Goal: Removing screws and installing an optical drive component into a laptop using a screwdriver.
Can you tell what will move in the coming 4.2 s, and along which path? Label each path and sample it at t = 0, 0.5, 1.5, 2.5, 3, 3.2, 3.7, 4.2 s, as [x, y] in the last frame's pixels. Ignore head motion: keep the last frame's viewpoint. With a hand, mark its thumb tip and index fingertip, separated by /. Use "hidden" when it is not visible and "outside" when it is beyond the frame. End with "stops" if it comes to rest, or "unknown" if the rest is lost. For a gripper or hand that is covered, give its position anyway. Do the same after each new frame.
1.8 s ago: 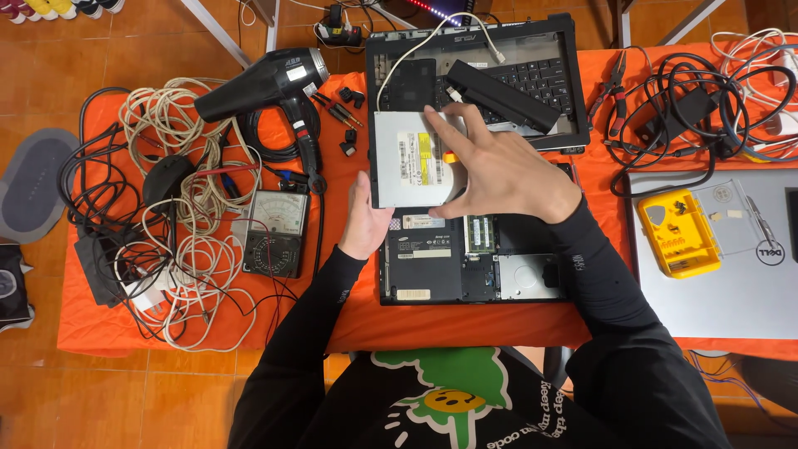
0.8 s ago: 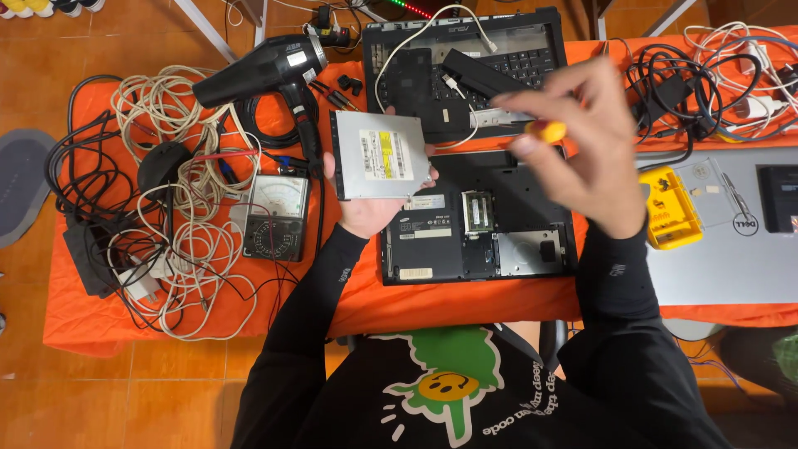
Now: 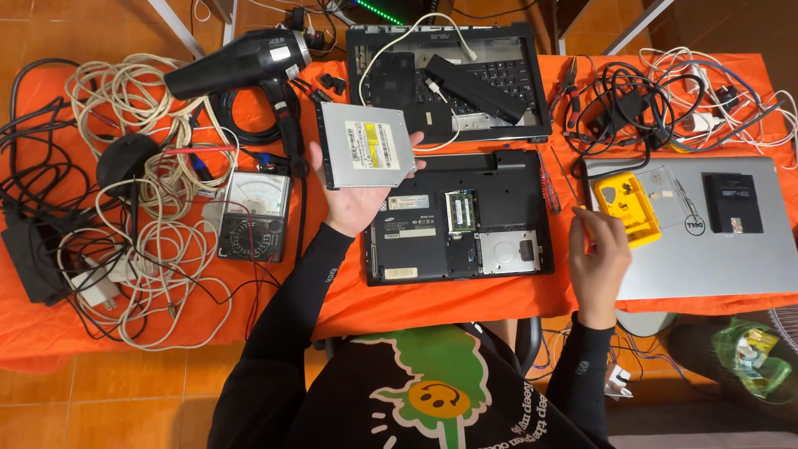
silver optical drive: [365, 145] [384, 150] [332, 172] [328, 235] [332, 231] [321, 226] [317, 231] [335, 235]
yellow and red screwdriver: [582, 215] hidden hidden [558, 195] stops
black Samsung laptop: [456, 217] [456, 217] [456, 217] [458, 200] [455, 195] [459, 196] [466, 198] [469, 205]
left hand: [305, 140]/[388, 116] [320, 141]/[404, 118] [305, 170]/[309, 151] [304, 223]/[306, 212] [306, 221]/[303, 207] [294, 225]/[285, 209] [289, 257]/[287, 256] [290, 265]/[301, 250]
right hand: [577, 221]/[579, 210] [509, 199]/[531, 156] [462, 148]/[464, 114] [457, 190]/[463, 164] [458, 187]/[462, 162] [458, 187]/[465, 163] [463, 189]/[467, 165] [463, 192]/[469, 166]

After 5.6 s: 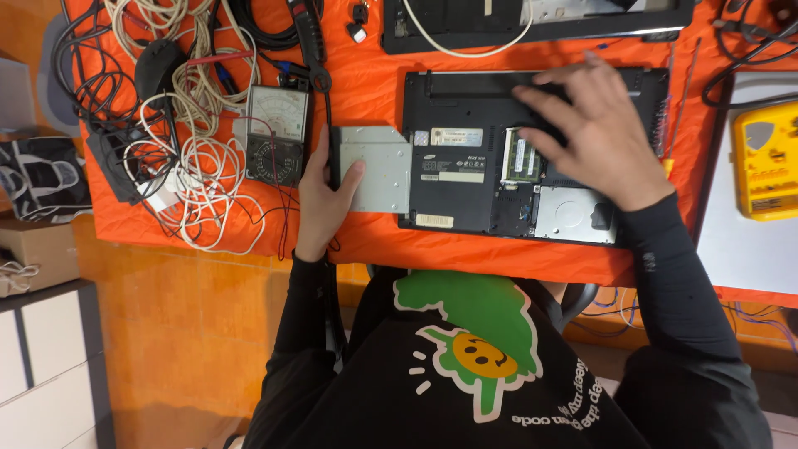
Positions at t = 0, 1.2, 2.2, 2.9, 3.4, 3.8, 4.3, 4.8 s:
silver optical drive: [373, 170] [374, 172] [387, 172] [396, 172] [397, 174] [398, 173] [413, 183] [411, 180]
left hand: [361, 167]/[326, 128] [359, 163]/[331, 121] [403, 208]/[353, 162] [421, 227]/[358, 156] [395, 207]/[363, 158] [384, 188]/[353, 146] [404, 199]/[391, 160] [458, 240]/[384, 161]
right hand: [520, 135]/[521, 91] [432, 144]/[421, 113] [635, 136]/[641, 104] [658, 179]/[665, 156] [661, 179]/[669, 158] [654, 180]/[665, 162] stops

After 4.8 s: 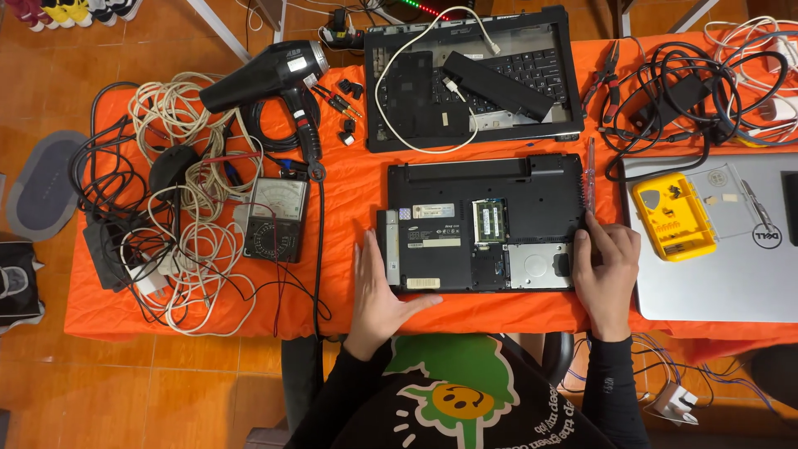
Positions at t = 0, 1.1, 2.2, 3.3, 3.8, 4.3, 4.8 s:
black Samsung laptop: [486, 224] [483, 219] [471, 213] [473, 211] [471, 208] stops
right hand: [581, 234]/[588, 216] [577, 240]/[577, 216] [560, 245]/[567, 216] [559, 239]/[560, 216] [557, 244]/[552, 225] [553, 246]/[549, 225] [551, 244]/[544, 224]

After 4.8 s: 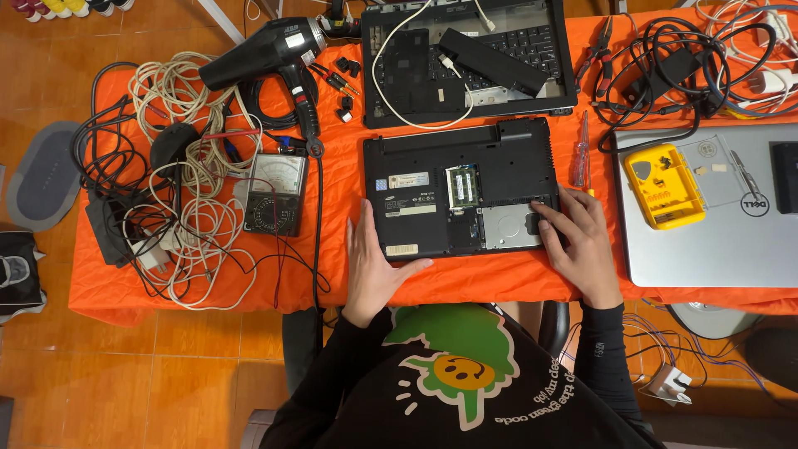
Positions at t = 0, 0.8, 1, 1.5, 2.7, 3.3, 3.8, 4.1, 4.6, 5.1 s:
yellow and red screwdriver: [591, 192] [591, 192] [591, 192] [591, 192] [591, 192] [591, 192] [591, 192] [591, 192] [637, 203] outside
black Samsung laptop: [460, 190] [456, 193] [456, 192] [457, 194] [457, 195] [457, 194] [459, 195] [478, 191] stops
right hand: [544, 223]/[537, 203] [547, 219]/[546, 196] [546, 217]/[547, 194] [544, 218]/[546, 192] [544, 220]/[545, 196] [548, 222]/[541, 198] [559, 222]/[555, 197] [589, 231]/[609, 213] [613, 225]/[627, 219] outside

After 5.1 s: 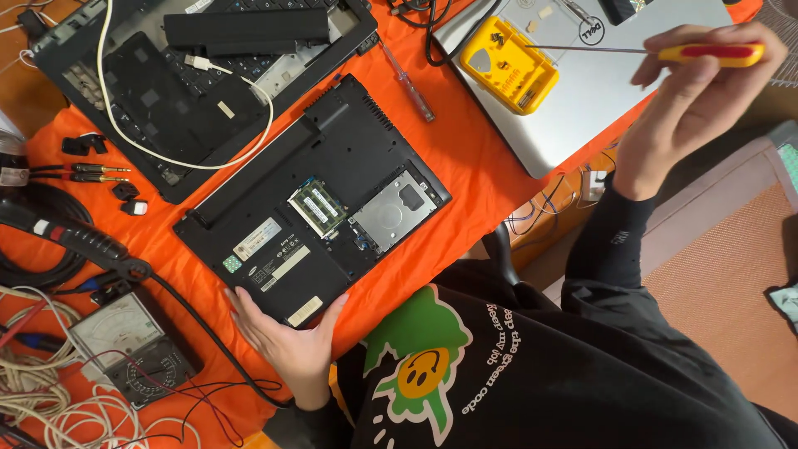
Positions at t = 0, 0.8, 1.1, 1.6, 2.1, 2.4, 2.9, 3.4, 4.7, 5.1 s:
yellow and red screwdriver: [680, 52] [637, 71] [634, 73] [612, 68] outside outside outside [656, 60] [643, 75] [639, 73]
left hand: [344, 295]/[237, 287] [344, 296]/[238, 289] [344, 296]/[235, 290] [342, 289]/[229, 292] [258, 235]/[204, 213] [199, 182]/[203, 171] [191, 191]/[198, 182] [172, 205]/[183, 187] stops
right hand: [706, 64]/[712, 43] [647, 62]/[651, 60] [645, 63]/[649, 60] [649, 61]/[612, 61] outside outside outside [685, 55]/[670, 59] [670, 73]/[651, 70] [665, 72]/[649, 65]

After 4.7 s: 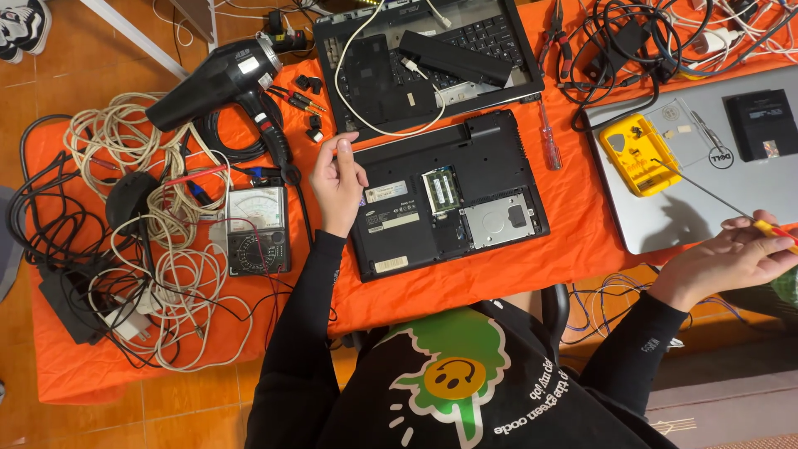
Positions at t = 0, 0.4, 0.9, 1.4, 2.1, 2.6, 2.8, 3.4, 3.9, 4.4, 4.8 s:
yellow and red screwdriver: [766, 228] [763, 226] [758, 227] [774, 220] [778, 213] [787, 214] [792, 222] [602, 189] [595, 193] [638, 204] [729, 221]
left hand: [347, 145]/[359, 138] [346, 146]/[357, 140] [349, 146]/[360, 140] [349, 139]/[370, 142] [351, 138]/[374, 144] [353, 139]/[375, 147] stops
right hand: [794, 243]/[774, 234] [789, 241]/[773, 230] [784, 240]/[785, 224] [797, 235]/[797, 221] outside outside outside [602, 207]/[590, 184] [589, 207]/[583, 184] [629, 207]/[631, 198] [719, 213]/[739, 217]

